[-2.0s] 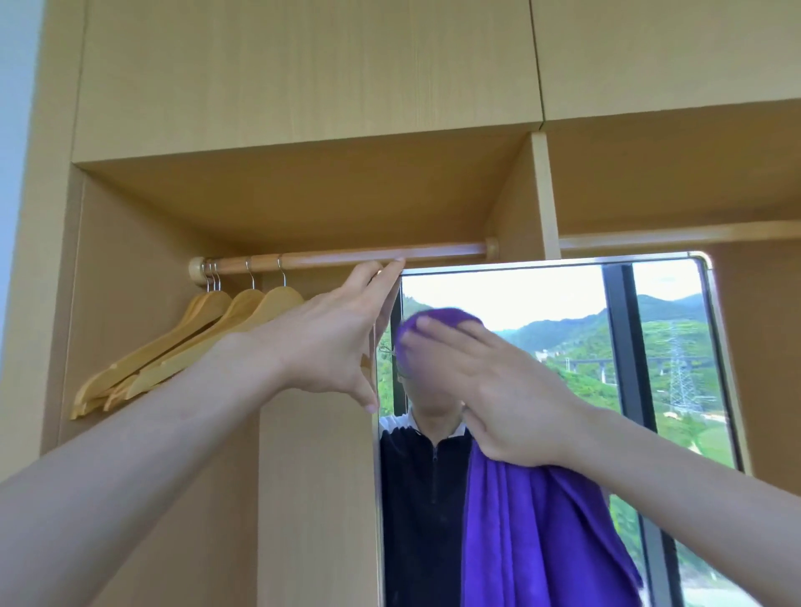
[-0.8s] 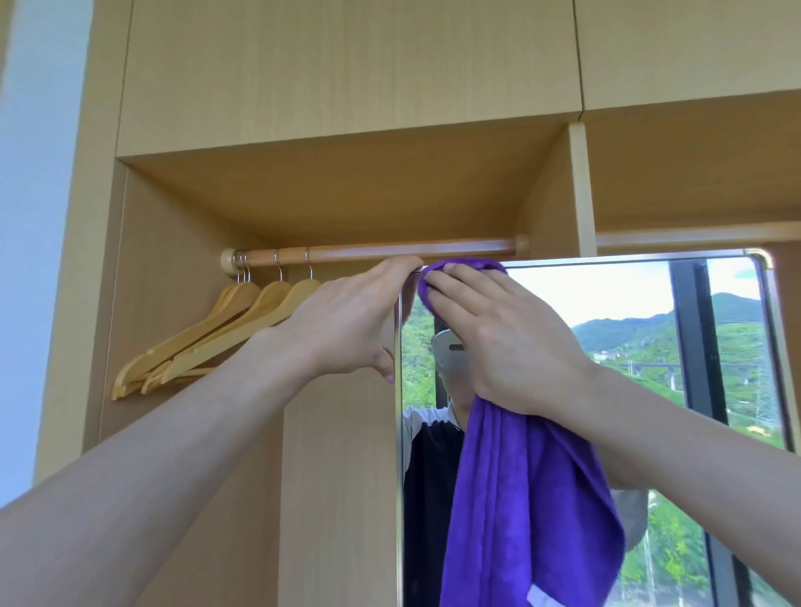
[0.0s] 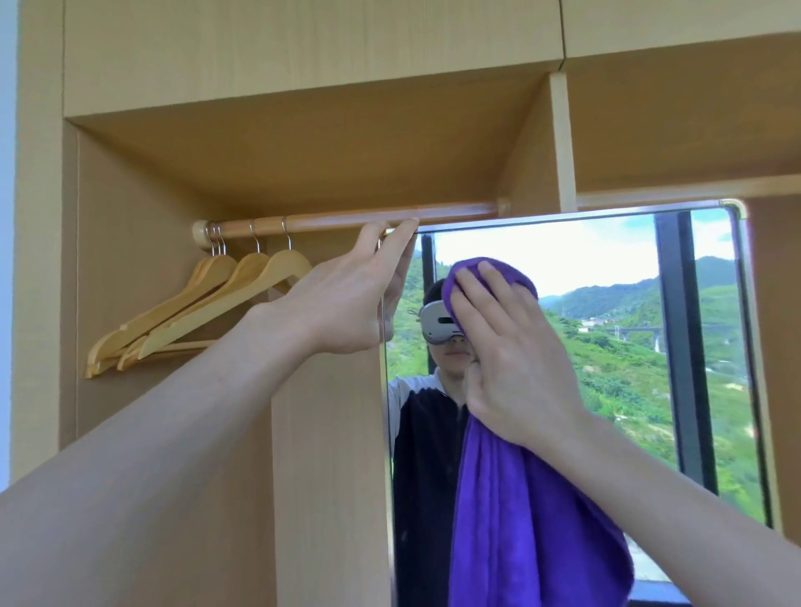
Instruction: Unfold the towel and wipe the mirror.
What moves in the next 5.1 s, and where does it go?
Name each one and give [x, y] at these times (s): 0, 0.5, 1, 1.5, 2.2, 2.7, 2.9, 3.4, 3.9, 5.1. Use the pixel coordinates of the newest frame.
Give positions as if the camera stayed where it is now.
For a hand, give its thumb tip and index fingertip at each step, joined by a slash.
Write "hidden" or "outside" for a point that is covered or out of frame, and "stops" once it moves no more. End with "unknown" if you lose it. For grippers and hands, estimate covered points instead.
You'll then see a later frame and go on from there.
purple towel: [526, 482] [543, 594] outside outside outside outside outside outside outside outside
full-length metal-framed mirror: [576, 419] [576, 439] [567, 476] [553, 484] [533, 476] [517, 465] [531, 473] [546, 467] [546, 512] [567, 543]
left hand: [378, 314]/[417, 222] [475, 327]/[417, 227] [568, 410]/[559, 280] [551, 408]/[551, 287] [625, 525]/[639, 391] [623, 523]/[633, 391] [615, 517]/[632, 390] [615, 519]/[623, 388] outside/[568, 560] outside/[380, 568]
right hand: [483, 365]/[461, 291] [528, 514]/[497, 434] outside/[523, 518] outside/[491, 546] outside/[647, 559] outside/[657, 589] outside/[722, 566] outside/[700, 534] outside/[672, 566] outside

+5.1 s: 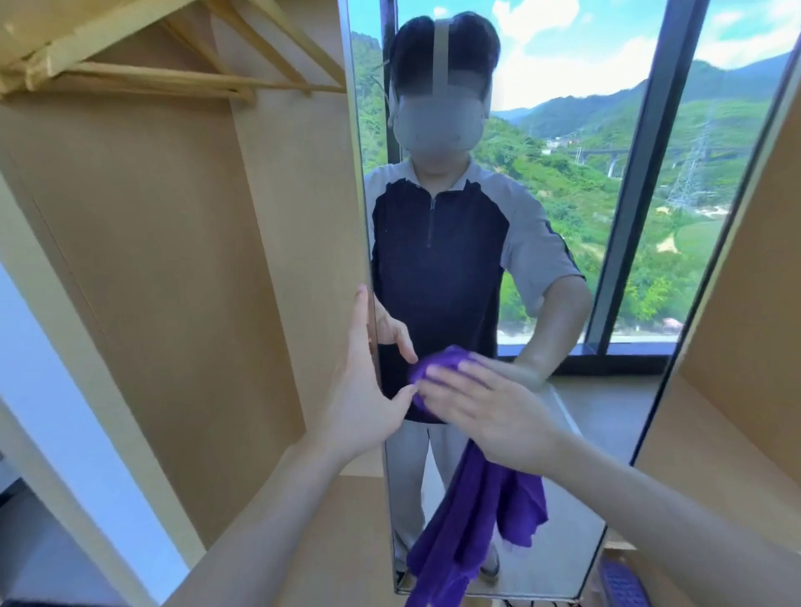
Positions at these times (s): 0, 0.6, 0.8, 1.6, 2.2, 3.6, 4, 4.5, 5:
purple towel: [473, 486] [456, 513] [448, 448] [443, 496] [437, 496] [410, 454] [443, 456] [467, 466] [509, 468]
full-length metal-framed mirror: [532, 269] [532, 281] [531, 280] [536, 285] [520, 303] [521, 326] [517, 318] [509, 319] [501, 318]
left hand: [416, 387]/[360, 289] [373, 399]/[390, 351] [374, 392]/[388, 339] [382, 415]/[391, 378] [436, 480]/[405, 414] [389, 466]/[396, 431] [402, 453]/[390, 437] [421, 467]/[384, 428] [438, 475]/[385, 432]
right hand: [476, 412]/[429, 377] [445, 439]/[403, 404] [431, 360]/[390, 306] [444, 439]/[423, 385] [423, 438]/[405, 376] [402, 414]/[411, 348] [486, 423]/[492, 367] [441, 441]/[443, 386] [550, 434]/[548, 382]

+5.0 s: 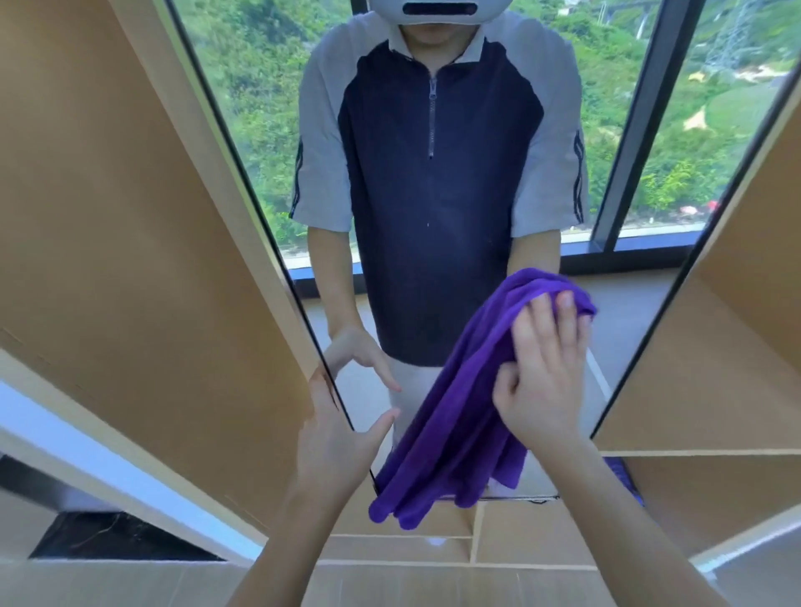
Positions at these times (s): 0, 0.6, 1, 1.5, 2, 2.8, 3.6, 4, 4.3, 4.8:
purple towel: [473, 400] [508, 420] [551, 429] [503, 455] [557, 464] [514, 479] [402, 483] [368, 490] [365, 500] [377, 490]
full-length metal-framed mirror: [469, 219] [470, 220] [450, 237] [467, 253] [478, 260] [468, 270] [467, 288] [466, 289] [464, 298] [467, 300]
left hand: [396, 410]/[335, 367] [404, 400]/[339, 395] [403, 405]/[340, 398] [402, 406]/[343, 397] [402, 416]/[345, 407] [423, 444]/[346, 406] [373, 424]/[341, 417] [349, 424]/[345, 418] [355, 425]/[345, 416] [341, 432]/[345, 407]
right hand: [524, 358]/[522, 298] [464, 363]/[448, 313] [596, 359]/[604, 290] [478, 399]/[447, 358] [596, 409]/[584, 361] [505, 415]/[500, 390] [423, 480]/[413, 432] [370, 494]/[356, 451] [369, 475]/[351, 456] [373, 455]/[354, 443]

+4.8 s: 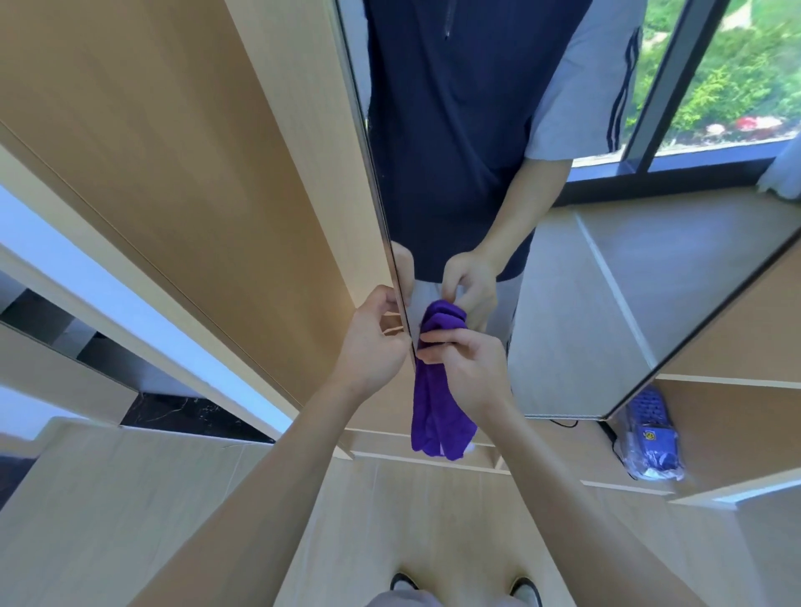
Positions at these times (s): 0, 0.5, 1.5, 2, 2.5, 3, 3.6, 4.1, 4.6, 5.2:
purple towel: [438, 386] [501, 379] [650, 381] [510, 365] [444, 345] [506, 310] [535, 239] [642, 219] [646, 252] [579, 261]
full-length metal-framed mirror: [557, 194] [566, 185] [571, 174] [571, 147] [592, 141] [629, 80] outside outside outside outside
left hand: [405, 329]/[409, 304] [447, 324]/[412, 282] [453, 318]/[413, 307] [462, 333]/[410, 301] [446, 301]/[418, 292] [440, 217]/[414, 149] [434, 158]/outside [494, 30]/outside [496, 35]/outside [493, 21]/outside
right hand: [434, 353]/[418, 340] [520, 344]/[499, 337] [694, 336]/[661, 329] [487, 288]/[477, 294] [465, 338]/[473, 306] [486, 218]/[490, 191] [566, 71]/[575, 3] outside [676, 69]/outside [582, 104]/[561, 67]

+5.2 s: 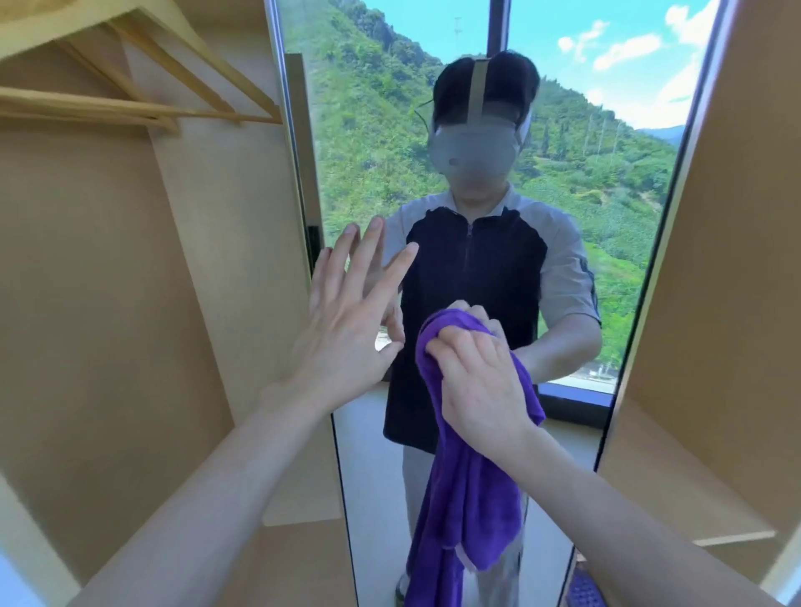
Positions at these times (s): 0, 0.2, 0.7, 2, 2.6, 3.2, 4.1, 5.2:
purple towel: [469, 469] [476, 467] [491, 467] [561, 373] [604, 286] [628, 171] [606, 112] [624, 115]
full-length metal-framed mirror: [488, 282] [494, 282] [489, 266] [454, 229] [466, 194] [477, 130] [488, 98] [494, 107]
left hand: [393, 329]/[403, 240] [393, 334]/[403, 243] [404, 332]/[410, 236] [461, 314]/[461, 211] [492, 204]/[504, 52] [518, 156]/outside [568, 34]/outside [568, 40]/outside
right hand: [449, 369]/[434, 347] [457, 368]/[439, 355] [451, 381]/[431, 362] [515, 320]/[486, 267] [575, 201]/[570, 116] [603, 44]/outside outside outside

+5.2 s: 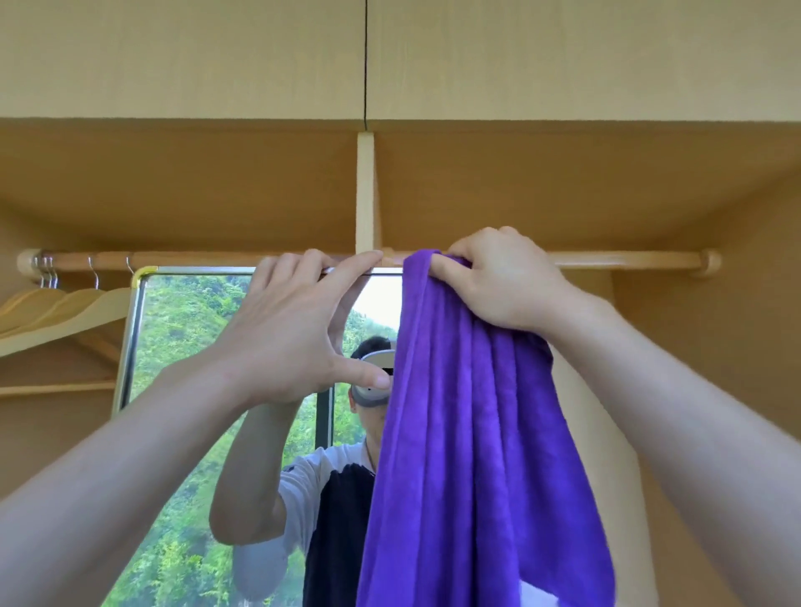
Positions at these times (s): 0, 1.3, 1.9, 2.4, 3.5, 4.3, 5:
purple towel: [482, 438] [460, 454] [520, 551] [488, 573] [488, 590] outside outside
full-length metal-framed mirror: [332, 438] [333, 445] [316, 476] [309, 496] [307, 523] [312, 513] [308, 523]
left hand: [397, 383]/[380, 247] [389, 376]/[355, 237] [405, 380]/[391, 252] [425, 447]/[392, 290] [435, 475]/[390, 300] outside/[402, 419] outside/[404, 436]
right hand: [428, 252]/[476, 287] [424, 264]/[422, 276] [503, 381]/[502, 369] [494, 381]/[501, 351] [485, 370]/[521, 310] [498, 413]/[499, 380] outside/[514, 567]

